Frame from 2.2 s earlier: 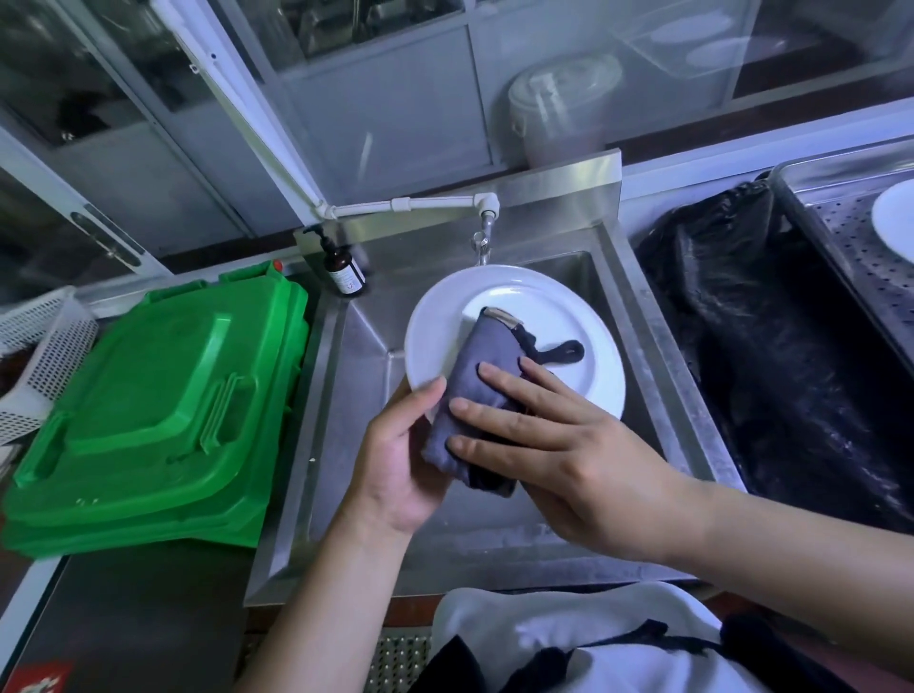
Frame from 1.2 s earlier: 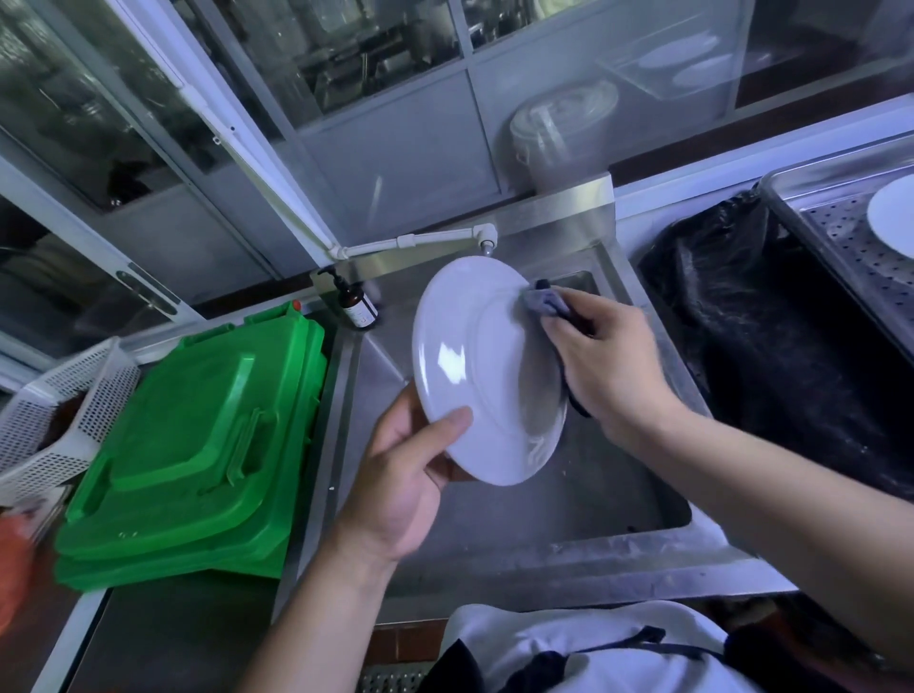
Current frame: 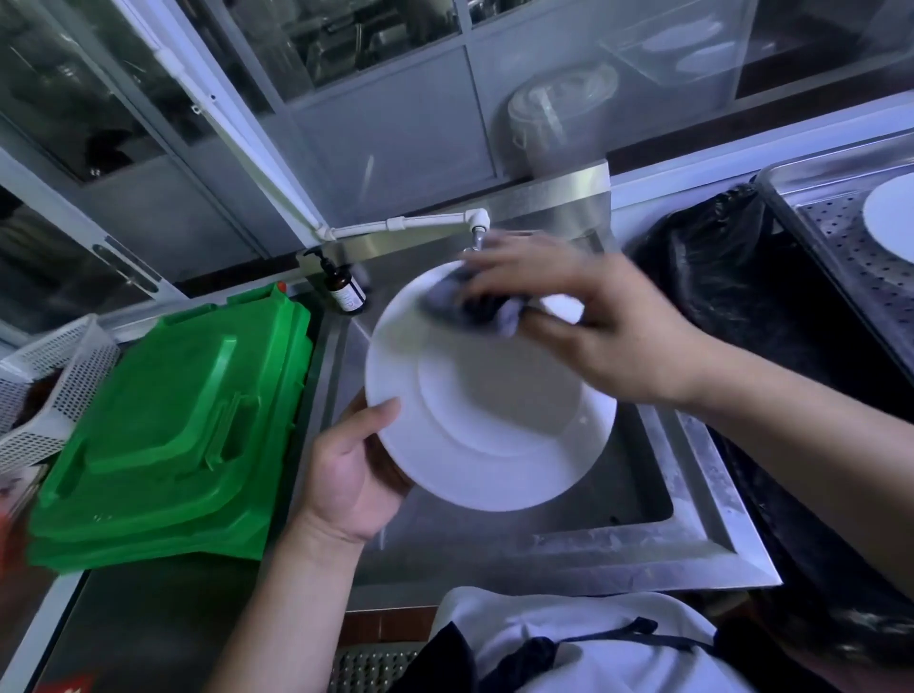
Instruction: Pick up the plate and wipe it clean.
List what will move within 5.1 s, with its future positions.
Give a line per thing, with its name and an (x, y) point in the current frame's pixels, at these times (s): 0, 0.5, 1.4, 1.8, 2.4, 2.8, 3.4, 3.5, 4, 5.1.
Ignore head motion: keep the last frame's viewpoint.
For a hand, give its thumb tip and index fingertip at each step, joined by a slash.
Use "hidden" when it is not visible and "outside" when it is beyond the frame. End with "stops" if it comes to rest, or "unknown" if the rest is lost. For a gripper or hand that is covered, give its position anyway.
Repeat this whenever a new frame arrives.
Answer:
white round plate: (490, 386) (429, 379) (397, 395) (393, 449) (450, 458) (409, 504) (351, 496) (358, 498) (350, 465) (312, 452)
dark gray cloth with loop: (471, 302) (465, 290) (480, 466) (435, 460) (518, 473) (516, 543) (452, 492) (416, 468) (316, 491) (401, 438)
left hand: (409, 408)/(435, 355) (344, 411)/(367, 354) (370, 403)/(382, 389) (376, 442)/(384, 437) (359, 422)/(375, 426) (313, 490)/(356, 437) (323, 517)/(343, 445) (330, 520)/(355, 446) (307, 486)/(333, 423) (265, 479)/(290, 413)
right hand: (504, 331)/(460, 316) (482, 310)/(455, 286) (492, 425)/(473, 425) (437, 502)/(425, 454) (503, 447)/(494, 420) (487, 511)/(492, 487) (453, 461)/(446, 469) (422, 436)/(409, 452) (328, 506)/(312, 472) (418, 460)/(397, 428)

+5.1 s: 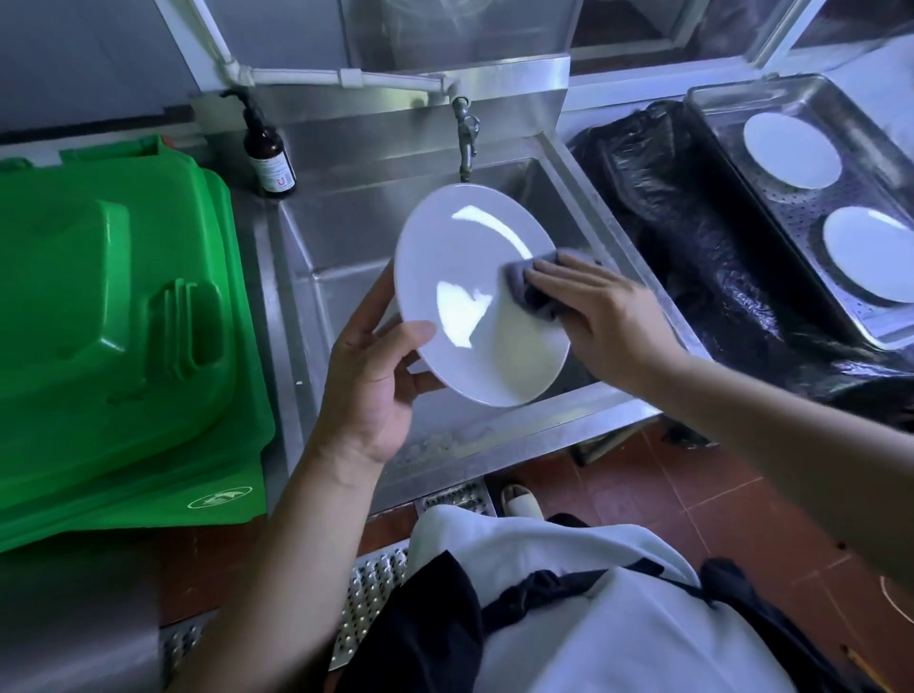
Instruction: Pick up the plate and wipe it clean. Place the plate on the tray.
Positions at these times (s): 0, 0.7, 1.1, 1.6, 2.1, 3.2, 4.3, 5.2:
white round plate: (483, 294) (515, 343) (561, 357) (729, 338) outside (825, 149) (790, 156) (790, 152)
dark gray cloth with loop: (543, 284) (639, 444) (656, 393) hidden hidden hidden hidden (652, 388)
left hand: (432, 330)/(418, 260) (488, 362)/(471, 312) (553, 374)/(524, 322) (722, 346)/(719, 289) outside (826, 137)/(813, 137) (803, 145)/(777, 148) (759, 410)/(689, 386)
right hand: (570, 302)/(537, 275) (660, 416)/(634, 398) (635, 443)/(639, 390) (867, 307)/(839, 288) outside (883, 112)/(871, 128) (843, 122)/(828, 135) (775, 396)/(742, 343)

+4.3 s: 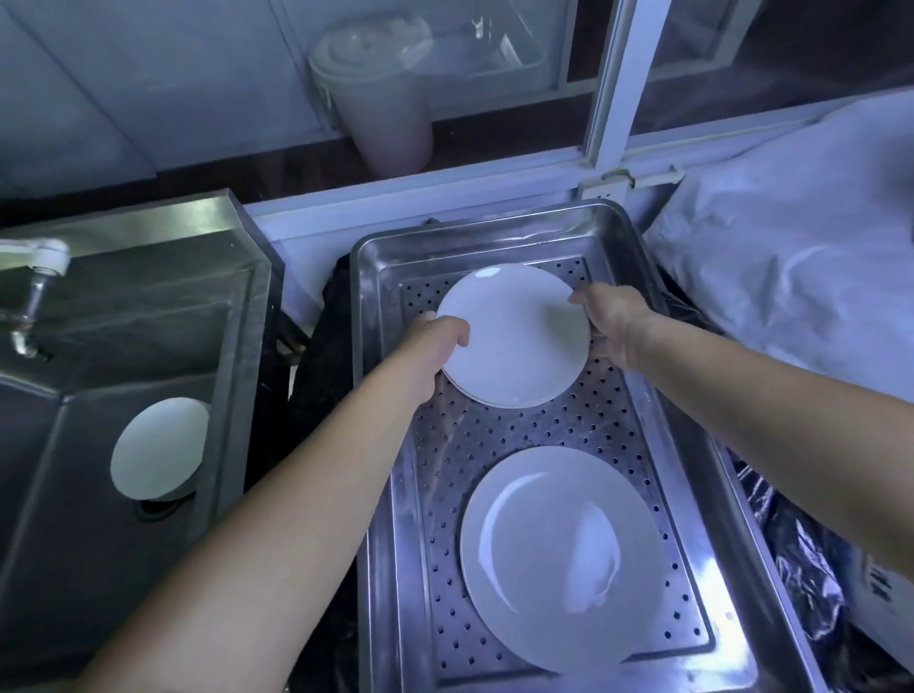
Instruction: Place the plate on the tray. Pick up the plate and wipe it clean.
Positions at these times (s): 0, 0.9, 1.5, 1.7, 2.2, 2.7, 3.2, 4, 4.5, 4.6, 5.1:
white round plate: (161, 447) (161, 447) (161, 447) (161, 447) (162, 446) (153, 449) outside outside outside outside outside
left hand: (465, 344)/(460, 333) outside outside (22, 519)/(25, 492) (111, 443)/(125, 442) (106, 445)/(117, 436) outside outside outside outside outside
right hand: (570, 298)/(572, 306) outside (90, 528)/(135, 494) (141, 483)/(175, 468) (177, 439)/(202, 434) (172, 440)/(193, 440) (107, 458)/(118, 454) outside outside outside outside/(42, 531)

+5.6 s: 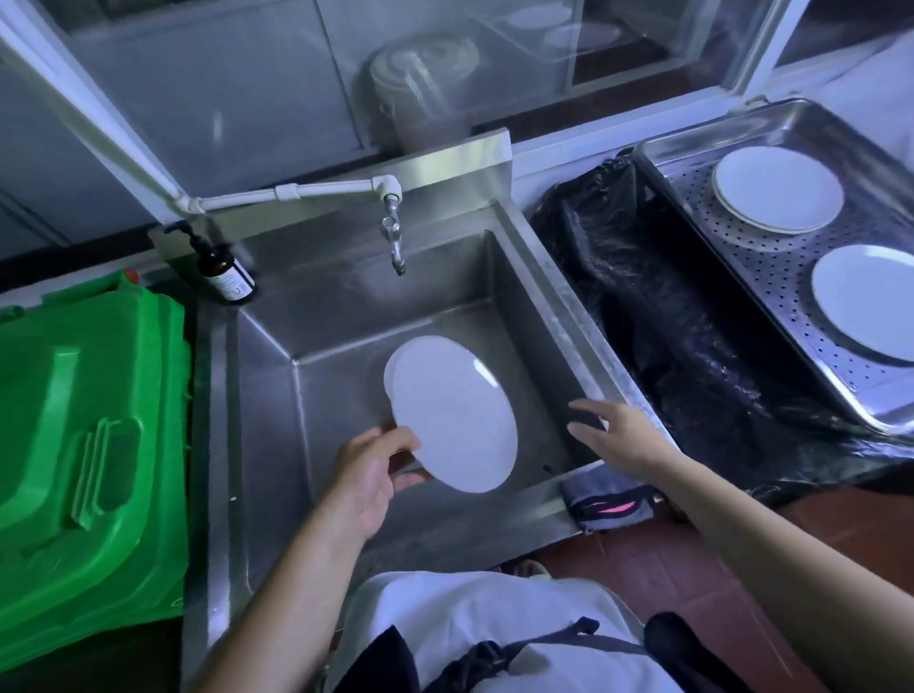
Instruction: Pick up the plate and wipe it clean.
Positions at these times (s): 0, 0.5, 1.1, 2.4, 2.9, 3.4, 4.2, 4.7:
white round plate: (453, 414) (439, 430) (451, 401) (538, 382) (556, 346) (518, 319) (478, 327) (499, 356)
dark gray cloth with loop: (607, 497) (602, 487) (599, 492) (632, 422) (588, 277) (467, 309) (527, 406) (569, 220)
left hand: (415, 448)/(424, 431) (407, 458)/(414, 444) (407, 444)/(419, 420) (471, 410)/(477, 334) (508, 393)/(518, 311) (460, 374)/(463, 297) (416, 391)/(402, 309) (430, 407)/(419, 324)
right hand: (573, 430)/(571, 409) (596, 558)/(588, 475) (605, 496)/(587, 479) (605, 400)/(609, 387) (591, 251)/(578, 239) (470, 360)/(409, 292) (565, 441)/(503, 433) (597, 244)/(570, 191)

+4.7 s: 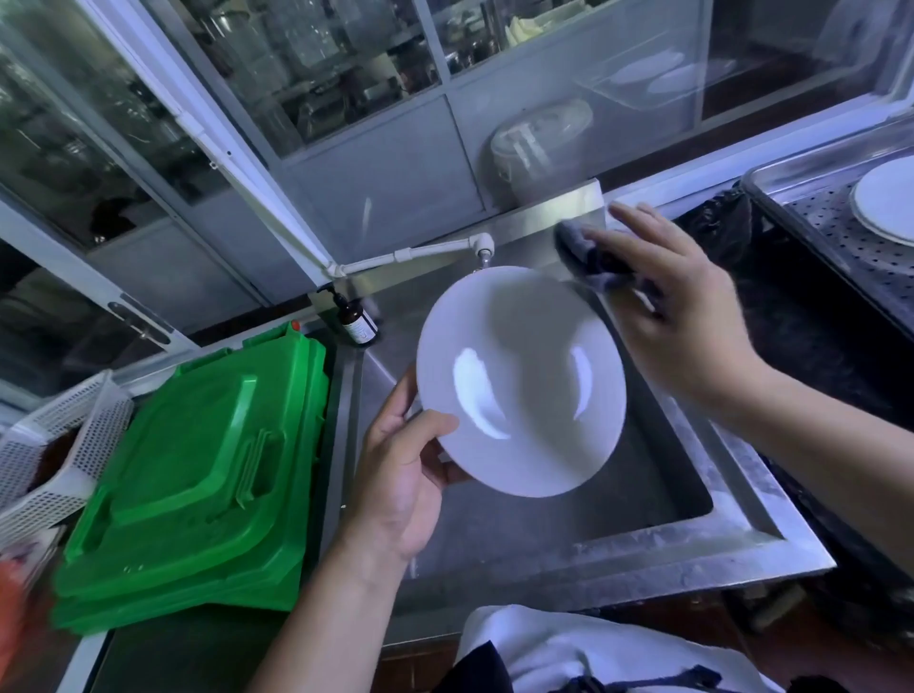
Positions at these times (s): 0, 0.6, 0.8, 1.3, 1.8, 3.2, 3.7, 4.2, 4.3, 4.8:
white round plate: (521, 381) (490, 375) (483, 372) (500, 376) (495, 392) (426, 411) (413, 404) (403, 431) (410, 441) (429, 447)
dark gray cloth with loop: (597, 260) (507, 337) (516, 408) (641, 439) (450, 399) (446, 468) (487, 464) (397, 478) (404, 484) (461, 442)
left hand: (458, 422)/(455, 353) (437, 421)/(429, 348) (433, 425)/(422, 356) (445, 426)/(433, 362) (427, 435)/(438, 377) (387, 440)/(405, 393) (373, 437)/(390, 386) (366, 453)/(387, 419) (368, 464)/(398, 440) (383, 434)/(387, 425)
right hand: (618, 280)/(588, 236) (507, 381)/(458, 329) (523, 451)/(465, 405) (646, 438)/(610, 432) (435, 451)/(418, 379) (432, 502)/(426, 435) (496, 457)/(488, 450) (385, 515)/(385, 463) (400, 515)/(395, 474) (442, 465)/(444, 464)

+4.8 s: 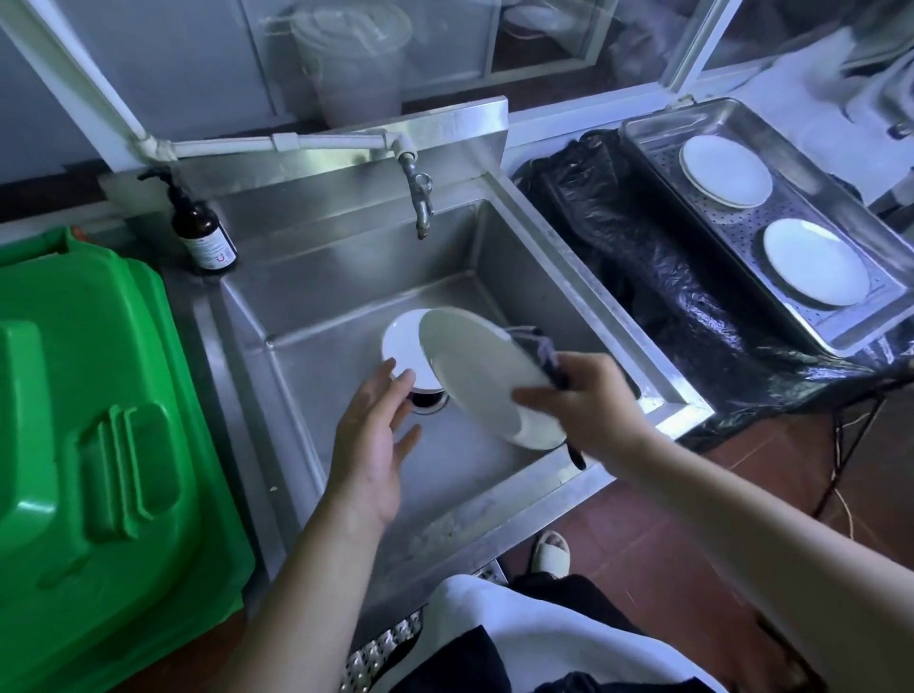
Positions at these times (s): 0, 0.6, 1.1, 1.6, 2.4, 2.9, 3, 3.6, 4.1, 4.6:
white round plate: (493, 377) (574, 385) (644, 348) (637, 330) (641, 288) (627, 311) (629, 309) (599, 309) (637, 334) (584, 247)
dark gray cloth with loop: (543, 364) (677, 399) (674, 355) (621, 317) (610, 302) (637, 358) (655, 360) (645, 353) (554, 293) (592, 181)
left hand: (413, 374)/(407, 363) (518, 411)/(536, 375) (621, 388)/(607, 338) (649, 403)/(629, 346) (656, 365)/(638, 293) (614, 319)/(582, 310) (617, 317)/(587, 301) (579, 346)/(565, 307) (595, 364)/(578, 332) (560, 293)/(504, 251)
right hand: (516, 394)/(522, 392) (670, 382)/(600, 374) (664, 343)/(649, 343) (619, 296)/(611, 310) (635, 349)/(600, 302) (676, 389)/(643, 372) (686, 388)/(661, 375) (646, 350)/(627, 329) (589, 300)/(549, 289) (602, 215)/(580, 164)

